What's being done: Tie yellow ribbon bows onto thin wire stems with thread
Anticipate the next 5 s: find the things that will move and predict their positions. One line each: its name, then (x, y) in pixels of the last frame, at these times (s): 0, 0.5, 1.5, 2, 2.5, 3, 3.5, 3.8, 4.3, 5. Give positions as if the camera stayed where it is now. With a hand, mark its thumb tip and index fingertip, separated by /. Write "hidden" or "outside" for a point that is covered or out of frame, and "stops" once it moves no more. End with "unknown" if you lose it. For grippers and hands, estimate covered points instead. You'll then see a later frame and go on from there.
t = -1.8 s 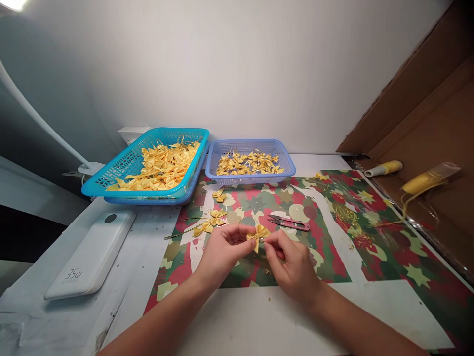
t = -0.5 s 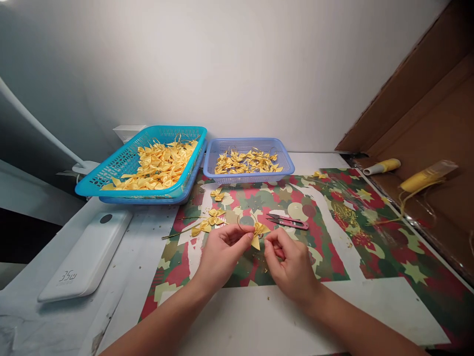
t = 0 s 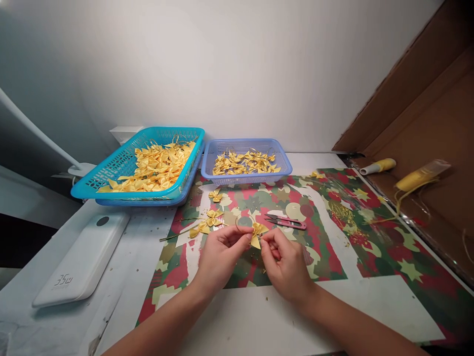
left hand: (254, 235)/(255, 232) (256, 234)/(256, 232) (254, 230)/(246, 237) (254, 232)/(249, 240) (257, 235)/(252, 240) (257, 238)/(250, 240) (249, 237)/(253, 245) (249, 243)/(253, 241) (249, 231)/(246, 242) (253, 238)/(250, 250)

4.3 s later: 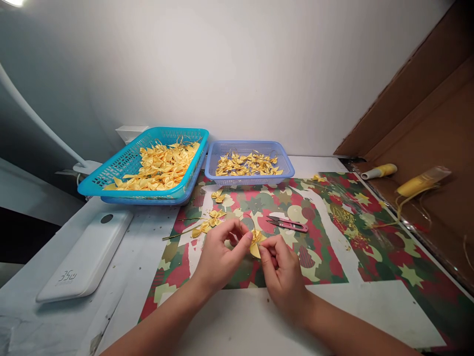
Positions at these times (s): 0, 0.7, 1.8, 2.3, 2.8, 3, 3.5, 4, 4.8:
left hand: (252, 232)/(248, 243) (256, 239)/(252, 250) (249, 238)/(253, 243) (247, 234)/(251, 242) (245, 244)/(243, 253) (247, 240)/(244, 249) (250, 232)/(246, 242) stops
right hand: (264, 249)/(261, 257) (268, 248)/(264, 253) (264, 248)/(263, 256) (264, 249)/(264, 258) (263, 250)/(261, 258) (264, 248)/(262, 256) (264, 247)/(264, 255) (257, 244)/(259, 254) (254, 245)/(257, 253)

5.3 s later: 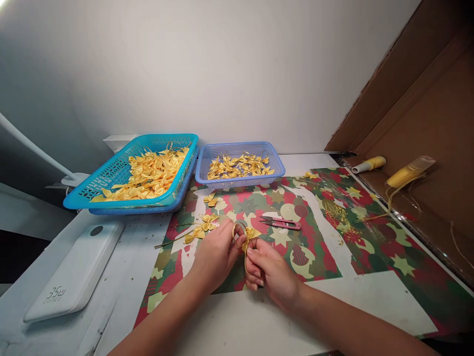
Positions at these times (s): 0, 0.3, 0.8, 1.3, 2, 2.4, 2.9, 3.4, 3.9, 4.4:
yellow ribbon bow with thread: (250, 236) (249, 236) (252, 232) (250, 234) (241, 227) (243, 231) (243, 229) (245, 231) (244, 236) (249, 239)
left hand: (242, 234)/(239, 242) (241, 233)/(240, 241) (250, 237)/(250, 242) (249, 233)/(244, 247) (240, 228)/(237, 241) (245, 232)/(238, 247) (243, 230)/(238, 243) (243, 230)/(236, 246) (247, 238)/(244, 248) (245, 244)/(246, 253)
right hand: (245, 246)/(250, 254) (248, 242)/(250, 250) (251, 238)/(251, 245) (249, 238)/(250, 246) (265, 244)/(265, 252) (264, 249)/(257, 255) (251, 244)/(251, 257) (250, 247)/(247, 256) (254, 246)/(247, 243) (254, 239)/(250, 246)

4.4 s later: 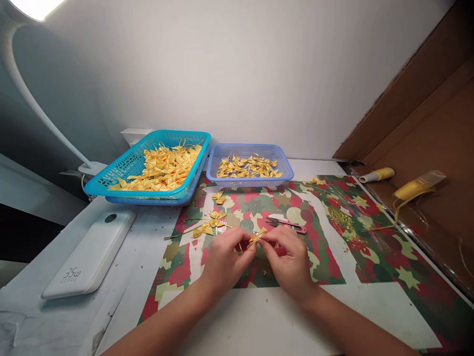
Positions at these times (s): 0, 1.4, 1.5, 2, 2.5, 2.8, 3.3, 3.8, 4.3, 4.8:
yellow ribbon bow with thread: (257, 237) (254, 244) (255, 246) (252, 250) (254, 245) (255, 256) (251, 249) (248, 252) (247, 249) hidden
left hand: (253, 242)/(253, 251) (254, 246)/(246, 256) (254, 242)/(244, 257) (262, 233)/(256, 254) (263, 234)/(265, 234) (268, 241)/(263, 252) (256, 232)/(253, 248) (252, 236)/(249, 256) (254, 234)/(252, 246) (252, 231)/(250, 248)
right hand: (261, 238)/(258, 244) (305, 216)/(302, 219) (295, 218)/(294, 221) (274, 229)/(272, 234) (262, 236)/(260, 241) (263, 232)/(258, 231) (261, 237)/(262, 245) (264, 232)/(265, 239) stops

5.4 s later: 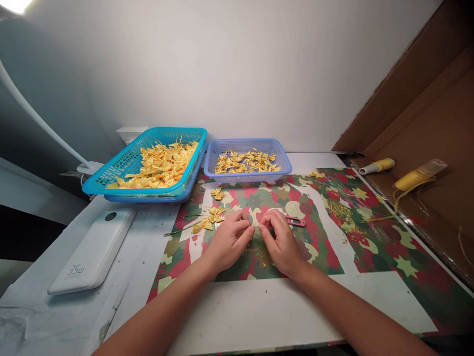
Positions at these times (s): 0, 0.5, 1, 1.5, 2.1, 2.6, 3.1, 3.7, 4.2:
yellow ribbon bow with thread: hidden hidden hidden (242, 249) (244, 245) (247, 243) (249, 243) (245, 238) (248, 248)
left hand: (253, 225)/(245, 243) (250, 230)/(243, 242) (246, 233)/(242, 246) (250, 232)/(242, 245) (255, 229)/(254, 246) (255, 229)/(251, 247) (247, 239)/(244, 244) (251, 241)/(256, 237) (254, 241)/(255, 234)
right hand: (262, 224)/(262, 231) (262, 227)/(261, 233) (261, 227)/(260, 237) (258, 228)/(259, 237) (259, 231)/(258, 233) (256, 232)/(258, 237) (267, 233)/(271, 239) (268, 233)/(271, 240) (269, 229)/(274, 235)

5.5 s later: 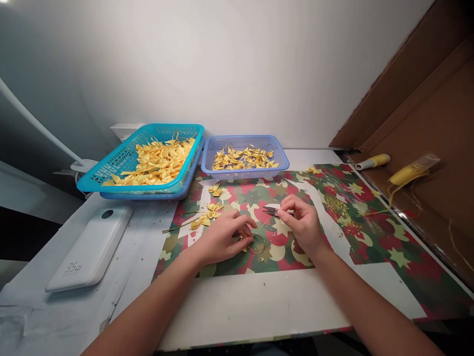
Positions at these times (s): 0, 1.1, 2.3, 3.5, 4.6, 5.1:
yellow ribbon bow with thread: (244, 244) (236, 228) (237, 230) stops
left hand: (249, 238)/(255, 233) (240, 227)/(244, 226) (245, 235)/(246, 237) (242, 223)/(246, 230) (240, 221)/(243, 228) (242, 219)/(248, 231)
right hand: (279, 210)/(284, 218) (253, 227)/(251, 232) (253, 221)/(252, 226) (257, 218)/(254, 223) stops

